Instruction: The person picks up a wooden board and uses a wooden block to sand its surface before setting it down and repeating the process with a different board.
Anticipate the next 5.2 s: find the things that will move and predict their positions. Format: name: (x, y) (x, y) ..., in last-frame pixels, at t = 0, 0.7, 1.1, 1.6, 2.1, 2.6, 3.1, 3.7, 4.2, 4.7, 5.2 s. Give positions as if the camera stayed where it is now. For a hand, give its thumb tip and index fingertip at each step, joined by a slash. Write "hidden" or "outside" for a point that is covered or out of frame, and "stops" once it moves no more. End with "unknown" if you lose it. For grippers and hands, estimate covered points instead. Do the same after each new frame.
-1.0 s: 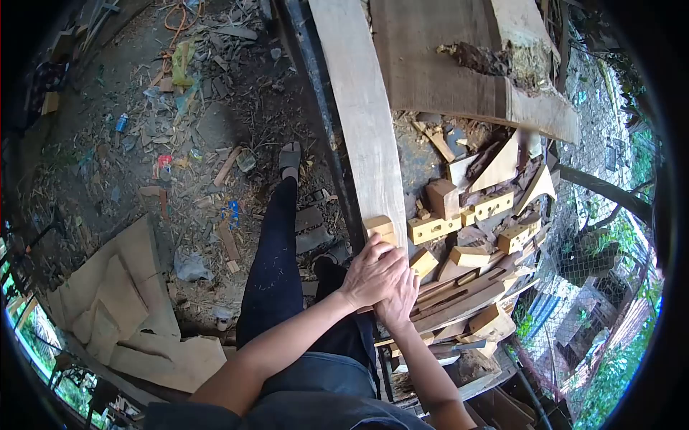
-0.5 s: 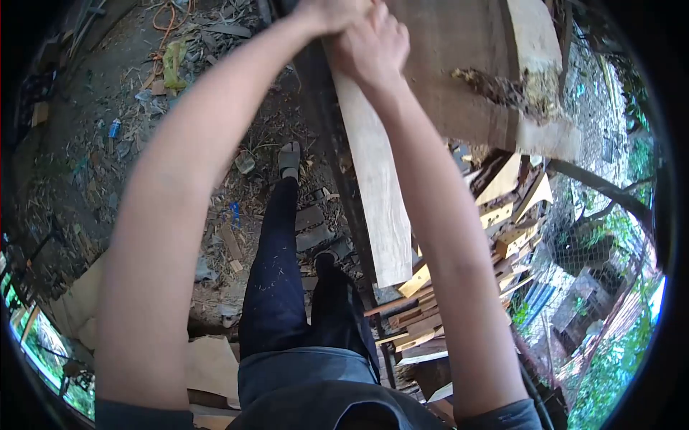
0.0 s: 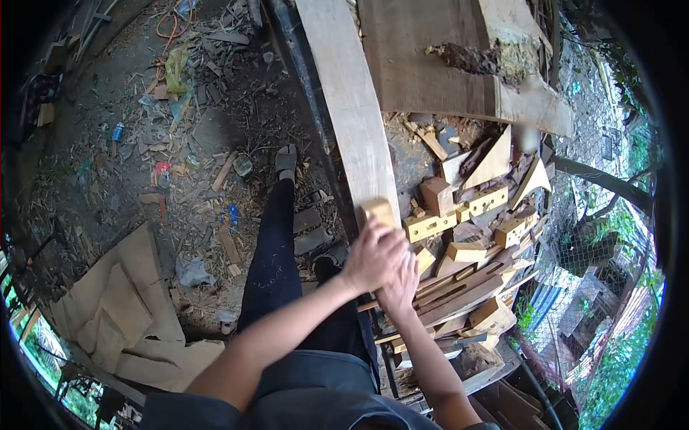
wooden sanding block: (380, 220) (378, 226) (377, 229) (333, 7) (374, 226) (340, 14) (375, 191) (344, 16) (374, 177) (357, 51) outside
left hand: (401, 252)/(400, 239) (361, 15)/(356, 10) (401, 261)/(398, 251) outside (398, 255)/(394, 245) (355, 14)/(350, 11) (397, 229)/(395, 215) (358, 13)/(355, 11) (399, 216)/(394, 202) (380, 73)/(375, 71) outside
right hand: (374, 264)/(385, 245) (333, 54)/(341, 33) (373, 274)/(385, 256) (319, 24)/(326, 6) (369, 270)/(379, 249) (331, 47)/(339, 28) (369, 243)/(381, 220) (335, 47)/(344, 29) (369, 229)/(381, 206) (353, 107)/(364, 86) outside

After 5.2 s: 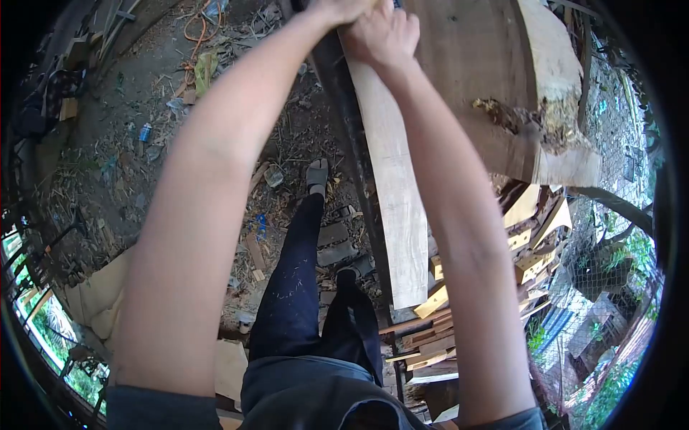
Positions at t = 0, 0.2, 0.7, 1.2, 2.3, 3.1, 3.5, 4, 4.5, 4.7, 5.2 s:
wooden sanding block: (375, 6) (402, 166) (414, 177) hidden outside (407, 217) (444, 276) (488, 358) (454, 410) stops
long pale wooden board: (388, 150) (388, 150) (388, 150) (388, 150) (388, 150) (388, 150) (388, 150) (388, 150) (396, 168) (393, 175) (413, 330)
left hand: outside (415, 166)/(410, 149) (425, 197)/(422, 183) (386, 4)/(380, 5) outside (425, 247)/(418, 233) (392, 11)/(386, 7) (391, 248)/(381, 225) (384, 263)/(379, 239) (394, 276)/(377, 253) (393, 380)/(420, 355)
right hand: (359, 25)/(363, 19) (386, 191)/(390, 162) (397, 216)/(408, 195) (373, 42)/(382, 33) (358, 23)/(364, 13) (396, 257)/(407, 240) (371, 36)/(380, 25) (449, 266)/(476, 248) (386, 279)/(426, 253) (378, 286)/(425, 258) (423, 420)/(478, 366)

